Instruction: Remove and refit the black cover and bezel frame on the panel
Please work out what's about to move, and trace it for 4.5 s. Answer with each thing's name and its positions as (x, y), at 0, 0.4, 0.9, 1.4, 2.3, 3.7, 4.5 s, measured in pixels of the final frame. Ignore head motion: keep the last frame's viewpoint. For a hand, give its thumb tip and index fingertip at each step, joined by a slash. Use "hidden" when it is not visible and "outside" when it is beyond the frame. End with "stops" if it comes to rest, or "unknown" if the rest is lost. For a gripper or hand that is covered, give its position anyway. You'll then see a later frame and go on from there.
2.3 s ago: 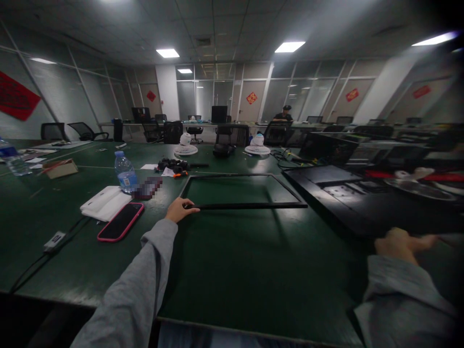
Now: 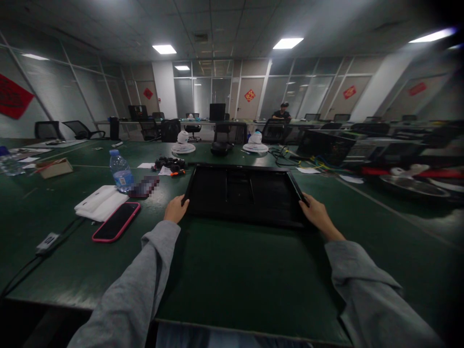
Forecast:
left hand: (189, 200)/(187, 196) (183, 201)/(182, 197) (181, 200)/(179, 197) (181, 199)/(179, 198) (210, 206)/(205, 190) (183, 199)/(182, 186) (185, 198)/(183, 187)
right hand: (301, 201)/(301, 193) (295, 200)/(293, 192) (293, 199)/(293, 191) (292, 200)/(293, 192) (256, 204)/(261, 186) (260, 185)/(270, 176) (288, 194)/(293, 183)

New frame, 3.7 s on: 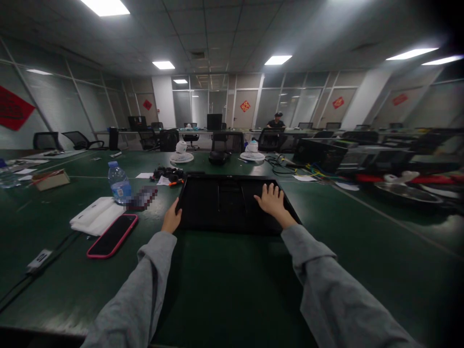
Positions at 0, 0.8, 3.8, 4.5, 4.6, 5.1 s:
black rectangular bezel frame: (233, 202) (234, 204) hidden (241, 190) (236, 195) (228, 208)
black monitor back cover: (233, 202) (233, 205) (366, 214) stops
left hand: (181, 211)/(180, 198) (183, 210)/(181, 198) (181, 210)/(184, 209) (179, 204)/(177, 199) (179, 205)/(178, 201) (181, 212)/(179, 212)
right hand: (257, 196)/(266, 186) (285, 204)/(289, 192) unknown

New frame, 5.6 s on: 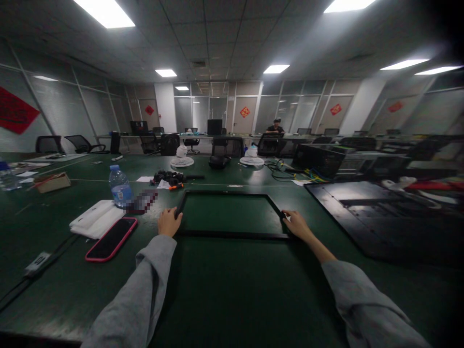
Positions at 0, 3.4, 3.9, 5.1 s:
black rectangular bezel frame: (228, 214) (238, 196) (241, 202) (232, 202)
black monitor back cover: (378, 216) (378, 216) (378, 216) (233, 204)
left hand: (182, 213)/(179, 209) (198, 220)/(191, 215) (202, 227)/(199, 221) (181, 213)/(179, 209)
right hand: (285, 218)/(280, 213) (308, 199)/(295, 203) (297, 217)/(295, 206) (289, 214)/(286, 204)

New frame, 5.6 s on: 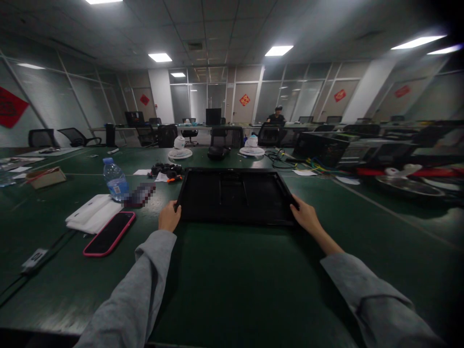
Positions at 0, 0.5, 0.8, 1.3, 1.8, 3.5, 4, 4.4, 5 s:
left hand: (179, 206)/(178, 203) (181, 206)/(180, 203) (183, 203)/(177, 196) (210, 213)/(209, 200) (205, 211)/(205, 209) (178, 200)/(176, 200) (178, 200)/(175, 201) stops

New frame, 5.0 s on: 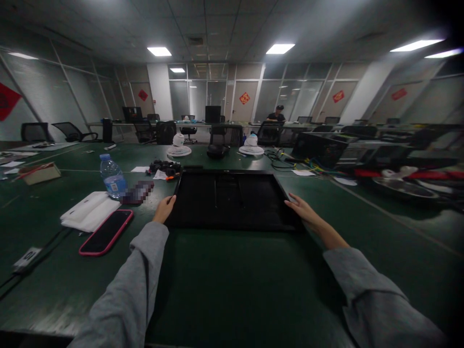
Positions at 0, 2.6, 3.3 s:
black rectangular bezel frame: (229, 199) hidden (237, 180)
black monitor back cover: (229, 199) (364, 202) (364, 202)
left hand: (176, 196)/(177, 199) (176, 196)/(178, 198) (175, 195)/(167, 187)

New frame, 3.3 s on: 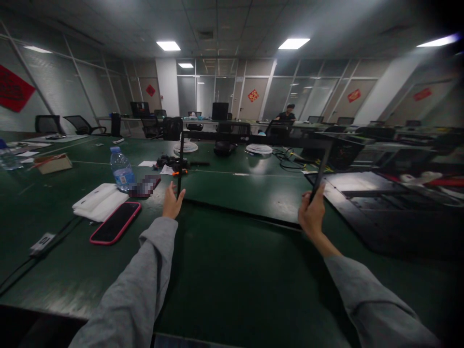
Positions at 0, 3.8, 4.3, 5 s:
black rectangular bezel frame: (248, 177) (238, 187) (237, 191) (235, 193)
black monitor back cover: (384, 208) (384, 208) (384, 208) (234, 195)
left hand: (183, 190)/(175, 182) (201, 209)/(190, 204) (203, 215)/(191, 210) (183, 195)/(179, 190)
right hand: (307, 196)/(325, 183) (296, 197)/(295, 192) unknown

